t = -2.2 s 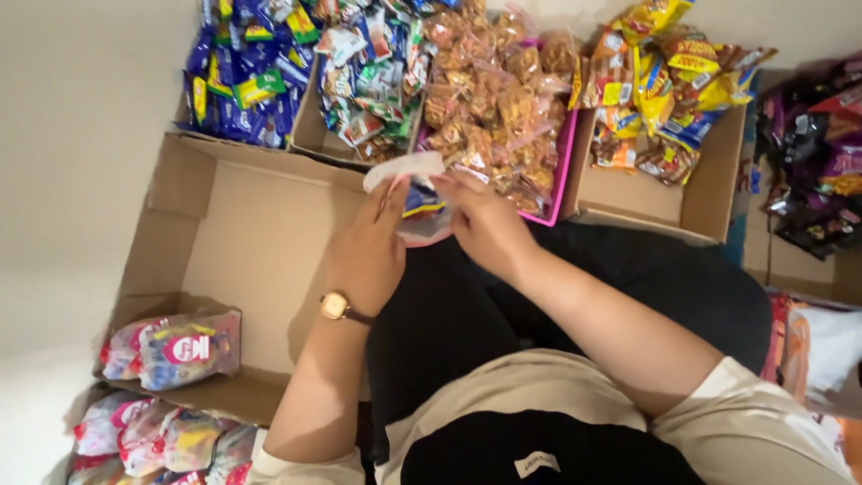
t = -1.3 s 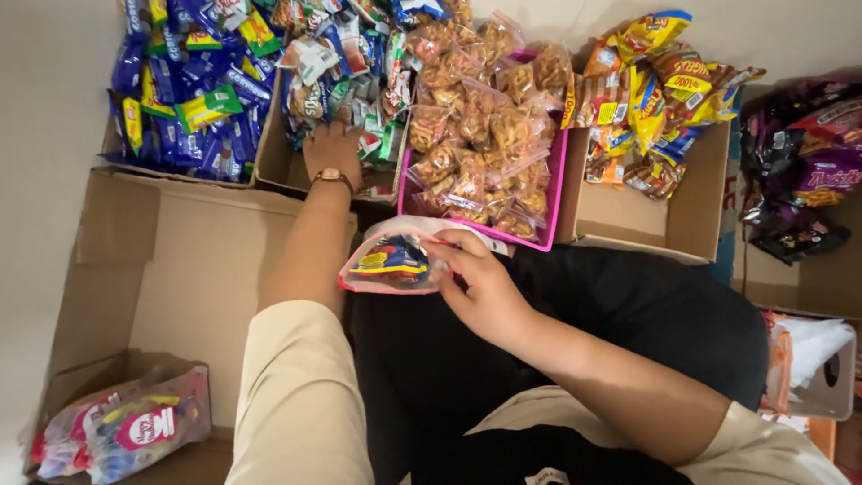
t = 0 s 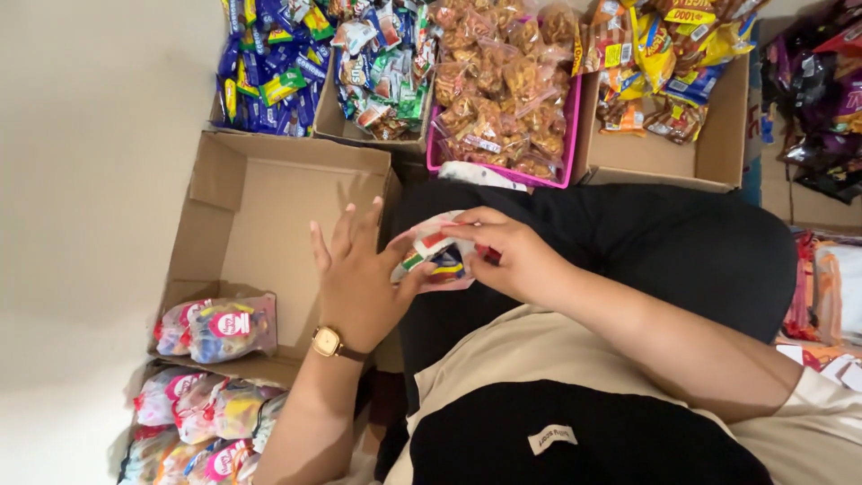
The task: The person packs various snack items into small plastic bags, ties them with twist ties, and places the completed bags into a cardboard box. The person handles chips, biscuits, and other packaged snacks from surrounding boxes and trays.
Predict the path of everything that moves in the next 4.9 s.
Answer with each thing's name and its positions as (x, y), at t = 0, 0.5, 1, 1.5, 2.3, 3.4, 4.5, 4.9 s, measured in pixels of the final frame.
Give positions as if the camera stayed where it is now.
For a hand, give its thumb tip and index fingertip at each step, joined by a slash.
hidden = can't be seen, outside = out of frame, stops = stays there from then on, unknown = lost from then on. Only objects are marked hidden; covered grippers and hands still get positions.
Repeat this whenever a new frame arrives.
translucent bag with red drawstring: (436, 252) (443, 247) (450, 247) (441, 238) (359, 195) (377, 185) (460, 261) (448, 245)
white, green and red snack packet: (423, 253) (431, 245) (438, 255) (427, 236) (352, 189) (368, 180) (422, 222) (442, 237)
small blue snack packet: hidden hidden hidden hidden hidden (290, 88) (408, 182) (464, 227)
left hand: (426, 265)/(413, 233) (408, 262)/(421, 247) (438, 273)/(425, 273) (436, 250)/(441, 237) (315, 146)/(307, 131) (287, 104)/(268, 82) (448, 259)/(460, 247) (417, 268)/(403, 228)
right hand: (469, 261)/(444, 232) (476, 250)/(450, 223) (476, 257)/(454, 230) (460, 254)/(439, 217) (393, 211)/(366, 158) (409, 204)/(387, 159) (482, 270)/(452, 218) (486, 235)/(469, 202)

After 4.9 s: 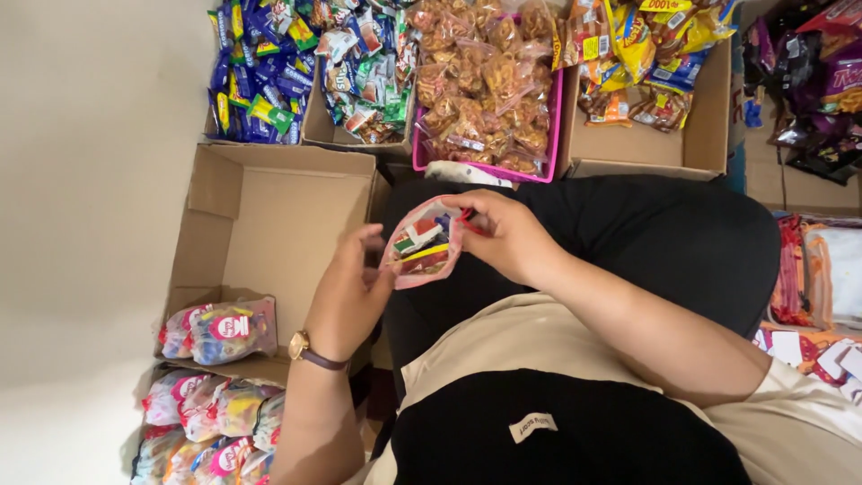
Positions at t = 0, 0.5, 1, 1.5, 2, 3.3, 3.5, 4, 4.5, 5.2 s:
translucent bag with red drawstring: (424, 244) (411, 244) (418, 249) (413, 249) (452, 256) (772, 274) (771, 278) (769, 281) (772, 282) (784, 283)
left hand: (394, 267)/(380, 230) (315, 270)/(307, 260) (381, 279)/(390, 256) (394, 273)/(401, 265) (416, 249)/(415, 251) (739, 254)/(735, 251) (741, 259)/(731, 256) (737, 263)/(725, 260) (730, 262)/(731, 257) (736, 259)/(735, 253)
right hand: (461, 233)/(442, 202) (502, 206)/(485, 179) (473, 224)/(457, 208) (439, 255)/(425, 254) (482, 232)/(473, 228) (788, 356)/(791, 352) (726, 375)/(737, 365) (733, 379)/(736, 376) outside outside

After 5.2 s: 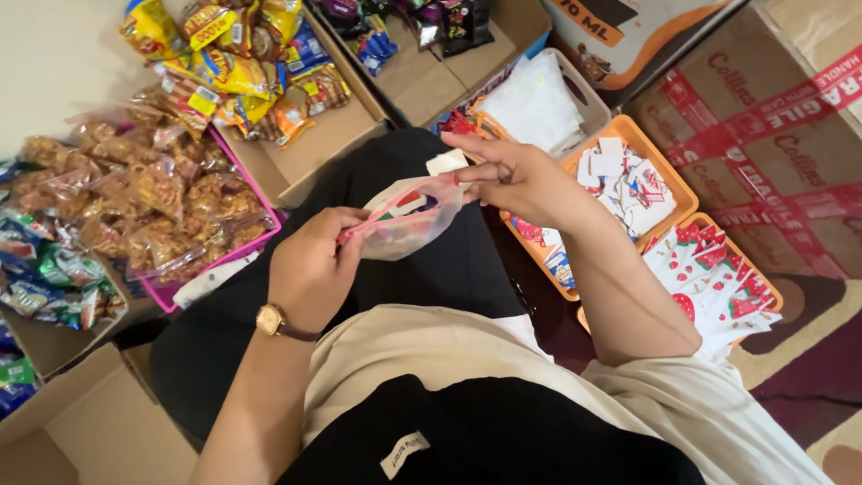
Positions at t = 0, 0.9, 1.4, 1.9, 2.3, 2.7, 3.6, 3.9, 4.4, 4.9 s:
translucent bag with red drawstring: (408, 220) (399, 226) (410, 214) (402, 215) (371, 249) (377, 249) (397, 262) (390, 263) (373, 258) (359, 251)
small paper tag: (447, 163) (457, 218) (459, 161) (422, 201) (418, 249) (411, 220) hidden hidden hidden hidden
left hand: (363, 230)/(360, 226) (350, 235)/(346, 235) (285, 250)/(287, 249) (226, 248)/(248, 256) (303, 236)/(340, 237) (340, 198)/(374, 198) (372, 238)/(352, 151) (364, 229)/(365, 158) (350, 213)/(353, 177) (285, 182)/(300, 167)
right hand: (477, 188)/(446, 130) (466, 173)/(453, 172) (520, 127)/(518, 120) (564, 92)/(564, 98) (456, 144)/(466, 121) (399, 194)/(389, 198) (383, 238)/(382, 242) (392, 241)/(382, 237) (374, 241)/(370, 245) (392, 309)/(388, 307)

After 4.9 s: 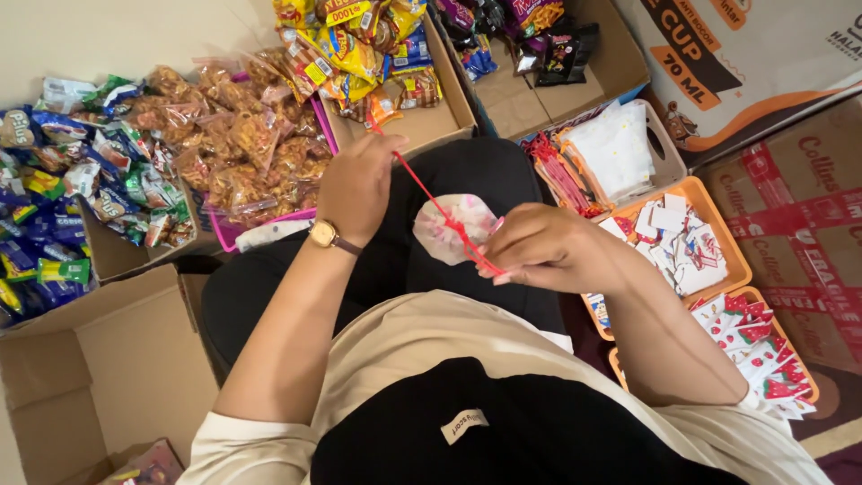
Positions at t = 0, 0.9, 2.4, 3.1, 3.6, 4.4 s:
translucent bag with red drawstring: (454, 228) (463, 248) (265, 277) outside outside outside
left hand: (392, 154)/(409, 144) (482, 270)/(488, 231) (296, 260)/(273, 231) (145, 484)/outside outside (196, 463)/(179, 451)
right hand: (489, 280)/(484, 279) (451, 208)/(450, 190) (471, 224)/(457, 186) (474, 184)/(469, 157) stops

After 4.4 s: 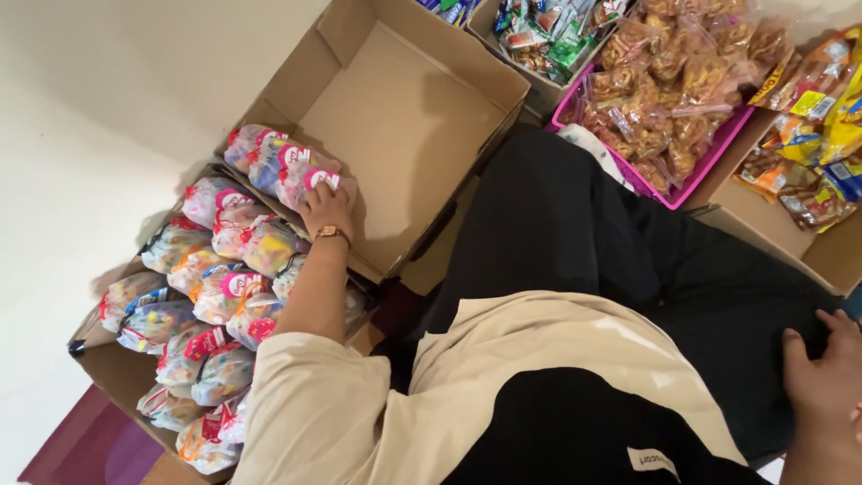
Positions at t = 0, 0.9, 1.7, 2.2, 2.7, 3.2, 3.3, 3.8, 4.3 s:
translucent bag with red drawstring: (317, 185) (314, 196) (388, 215) stops
left hand: (341, 207)/(338, 185) (365, 229)/(363, 200) (481, 161)/(477, 159) (552, 170)/(526, 150) (557, 173)/(526, 151) (815, 268)/(852, 241) outside outside outside
right hand: (794, 332)/(821, 311) (795, 332)/(822, 315) outside (839, 444)/(836, 439) outside outside outside outside outside

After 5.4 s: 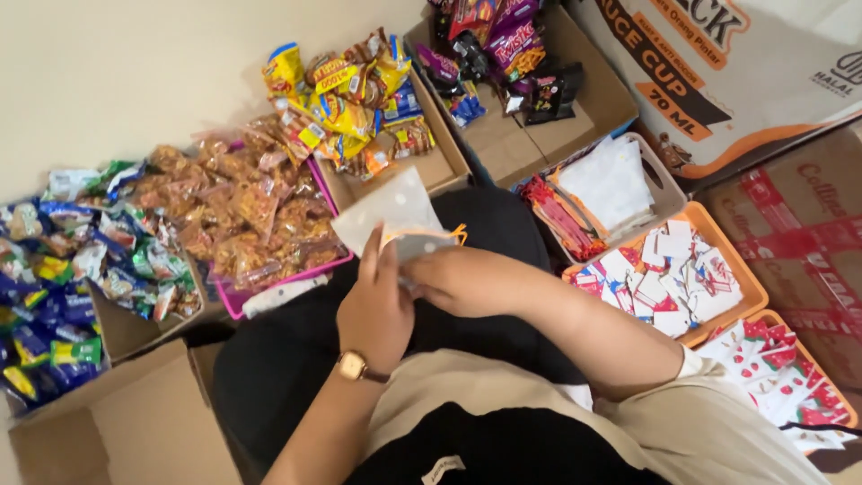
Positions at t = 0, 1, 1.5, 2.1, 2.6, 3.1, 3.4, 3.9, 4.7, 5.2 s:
translucent bag with orange drawstring: (395, 224) (377, 227) (380, 226) (393, 276) (358, 316) (317, 349) (290, 353) (305, 333) (307, 351) (313, 328)
black Twistko snack packet: (552, 94) (535, 126) (505, 120) (365, 241) (341, 322) (304, 338) (286, 346) (304, 338) (306, 341) hidden
left hand: (400, 290)/(391, 239) (353, 263)/(350, 216) (352, 261)/(344, 206) (362, 277)/(350, 237) (336, 336)/(319, 278) (315, 365)/(288, 316) (282, 379)/(254, 334) (289, 378)/(252, 341) (317, 372)/(282, 327) (338, 372)/(328, 322)
right hand: (412, 287)/(409, 282) (554, 127)/(552, 102) (517, 130)/(522, 84) (411, 266)/(431, 218) (371, 324)/(348, 311) (342, 334)/(303, 344) (335, 314)/(314, 276) (354, 297)/(332, 289) (331, 334)/(320, 324) (308, 369)/(319, 362)

